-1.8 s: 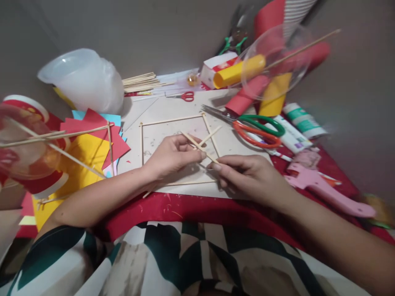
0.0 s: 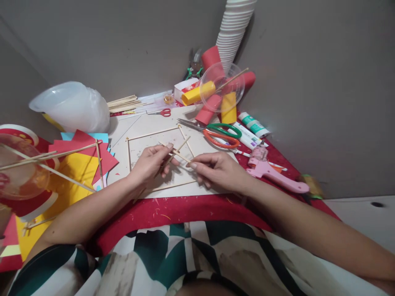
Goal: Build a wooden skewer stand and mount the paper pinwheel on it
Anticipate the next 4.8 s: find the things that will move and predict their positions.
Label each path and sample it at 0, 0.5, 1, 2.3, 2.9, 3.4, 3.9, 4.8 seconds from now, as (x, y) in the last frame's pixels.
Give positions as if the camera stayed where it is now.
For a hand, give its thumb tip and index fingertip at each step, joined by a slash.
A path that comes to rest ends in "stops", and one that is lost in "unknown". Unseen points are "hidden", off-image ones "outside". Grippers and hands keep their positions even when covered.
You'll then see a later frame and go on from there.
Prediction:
red and yellow paper pinwheel: (220, 88) (220, 88) (220, 88) (209, 90) outside hidden hidden hidden
crossed pair of wooden skewers: (176, 152) (152, 130) (157, 135) (152, 139) stops
left hand: (178, 142)/(176, 155) (153, 118)/(156, 131) (149, 122)/(157, 139) (149, 131)/(157, 146) (150, 132)/(158, 148) (150, 132)/(158, 147) (151, 132)/(158, 147) (152, 131)/(160, 137)
right hand: (187, 166)/(188, 173) (193, 160)/(191, 162) (194, 166)/(192, 166) (220, 73)/(223, 79) outside unknown

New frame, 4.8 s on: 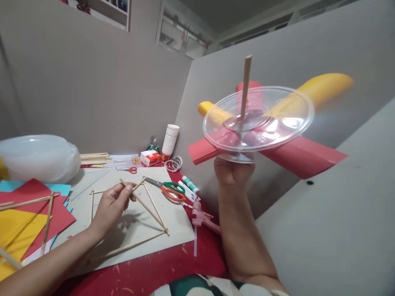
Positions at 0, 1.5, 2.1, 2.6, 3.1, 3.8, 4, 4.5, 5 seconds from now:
red and yellow paper pinwheel: (250, 123) (182, 143) (177, 145) (180, 145) (179, 145) (171, 147) (164, 152) stops
crossed pair of wooden skewers: (131, 192) (156, 239) (155, 236) (159, 257) (159, 246) (152, 227) (150, 223) stops
left hand: (134, 184)/(136, 189) (159, 238)/(162, 187) (158, 237)/(160, 186) (163, 260)/(174, 217) (161, 244)/(165, 257) (160, 229)/(154, 242) (159, 224)/(154, 237) (160, 222)/(156, 235) (158, 221)/(156, 232)
right hand: (240, 146)/(246, 142) (186, 156)/(185, 149) (182, 157)/(180, 149) (183, 157)/(181, 151) (185, 158)/(186, 153) (183, 159)/(184, 156) (176, 163)/(176, 159) stops

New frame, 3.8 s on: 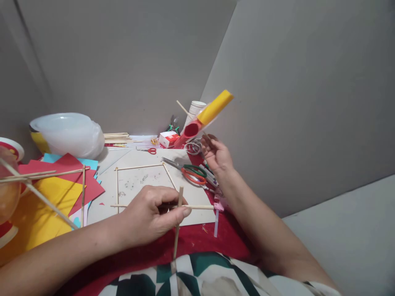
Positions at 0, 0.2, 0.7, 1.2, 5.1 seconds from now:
red and yellow paper pinwheel: (197, 125) (187, 131) (188, 132) (186, 133) hidden
left hand: (189, 209)/(182, 220) (188, 204)/(182, 215) (188, 203)/(183, 213) (186, 201)/(182, 211) unknown
right hand: (208, 140)/(210, 136) (198, 145)/(200, 140) (196, 146)/(198, 141) (195, 146)/(195, 140) unknown

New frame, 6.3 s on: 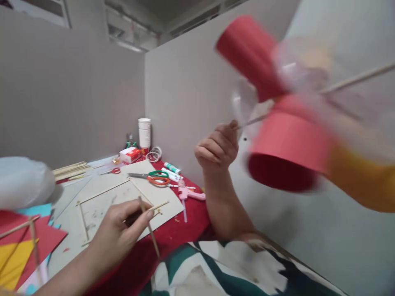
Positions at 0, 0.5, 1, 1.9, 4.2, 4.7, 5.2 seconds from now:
red and yellow paper pinwheel: (296, 97) (142, 143) (134, 149) (144, 154) hidden (91, 163) (93, 164)
crossed pair of wooden skewers: (146, 213) (142, 211) (141, 207) (138, 204) (133, 199) stops
left hand: (150, 212)/(149, 224) (149, 210)/(149, 220) (147, 205)/(147, 215) (144, 202)/(144, 211) (139, 197)/(138, 206) stops
right hand: (228, 126)/(229, 145) (158, 149)/(156, 152) (147, 155)/(145, 156) (153, 160)/(153, 162) unknown

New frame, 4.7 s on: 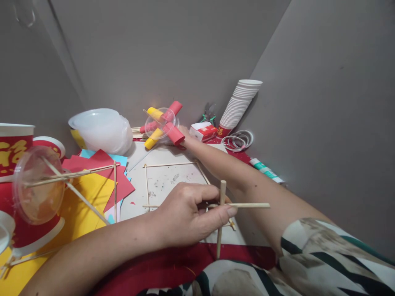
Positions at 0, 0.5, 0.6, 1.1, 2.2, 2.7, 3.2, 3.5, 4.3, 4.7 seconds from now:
crossed pair of wooden skewers: (222, 206) (222, 204) (220, 201) (181, 156) (188, 139) (179, 131) (180, 133) (176, 133) (179, 139) (180, 149)
square wooden skewer frame: (178, 187) (178, 187) (178, 187) (178, 187) (178, 187) (178, 187) (178, 187) (178, 187) (191, 203) (193, 205)
left hand: (240, 212)/(230, 220) (239, 211)/(226, 220) (235, 204)/(223, 212) (193, 150)/(185, 158) (184, 167)/(177, 163) (163, 163)/(165, 162) (160, 162)/(159, 163) (155, 161)/(155, 161) (155, 169)/(156, 170) (161, 173)/(156, 174)
right hand: (163, 133)/(169, 138) (173, 139)/(174, 135) (176, 139)/(178, 136) (199, 154)/(197, 161) (195, 159)/(198, 164) (188, 152)/(189, 156) (190, 152)/(188, 154) (195, 158)/(194, 160) (204, 168)/(202, 171) (208, 170)/(205, 173)

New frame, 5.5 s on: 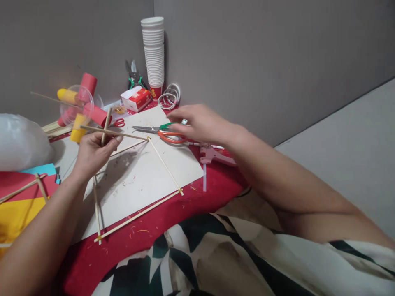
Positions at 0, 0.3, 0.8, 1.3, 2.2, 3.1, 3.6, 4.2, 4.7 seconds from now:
crossed pair of wooden skewers: (106, 132) (109, 133) (111, 133) (110, 132) (115, 130) stops
pink hot glue gun: (213, 155) (212, 154) (225, 147) (185, 138) (174, 140) (176, 142) (176, 141) (178, 134) (180, 128)
left hand: (123, 139)/(119, 144) (126, 140)/(123, 135) (125, 140)/(124, 139) (124, 140)/(124, 139) (123, 141)/(125, 143) (125, 143)/(122, 147) (124, 143)/(124, 146) (125, 141)/(127, 144) (128, 140)/(127, 143)
right hand: (171, 129)/(165, 126) (215, 159)/(213, 149) (221, 156)/(228, 147) (165, 151)/(167, 156) (155, 151)/(149, 144) (157, 156)/(150, 145) (155, 156)/(151, 146) unknown

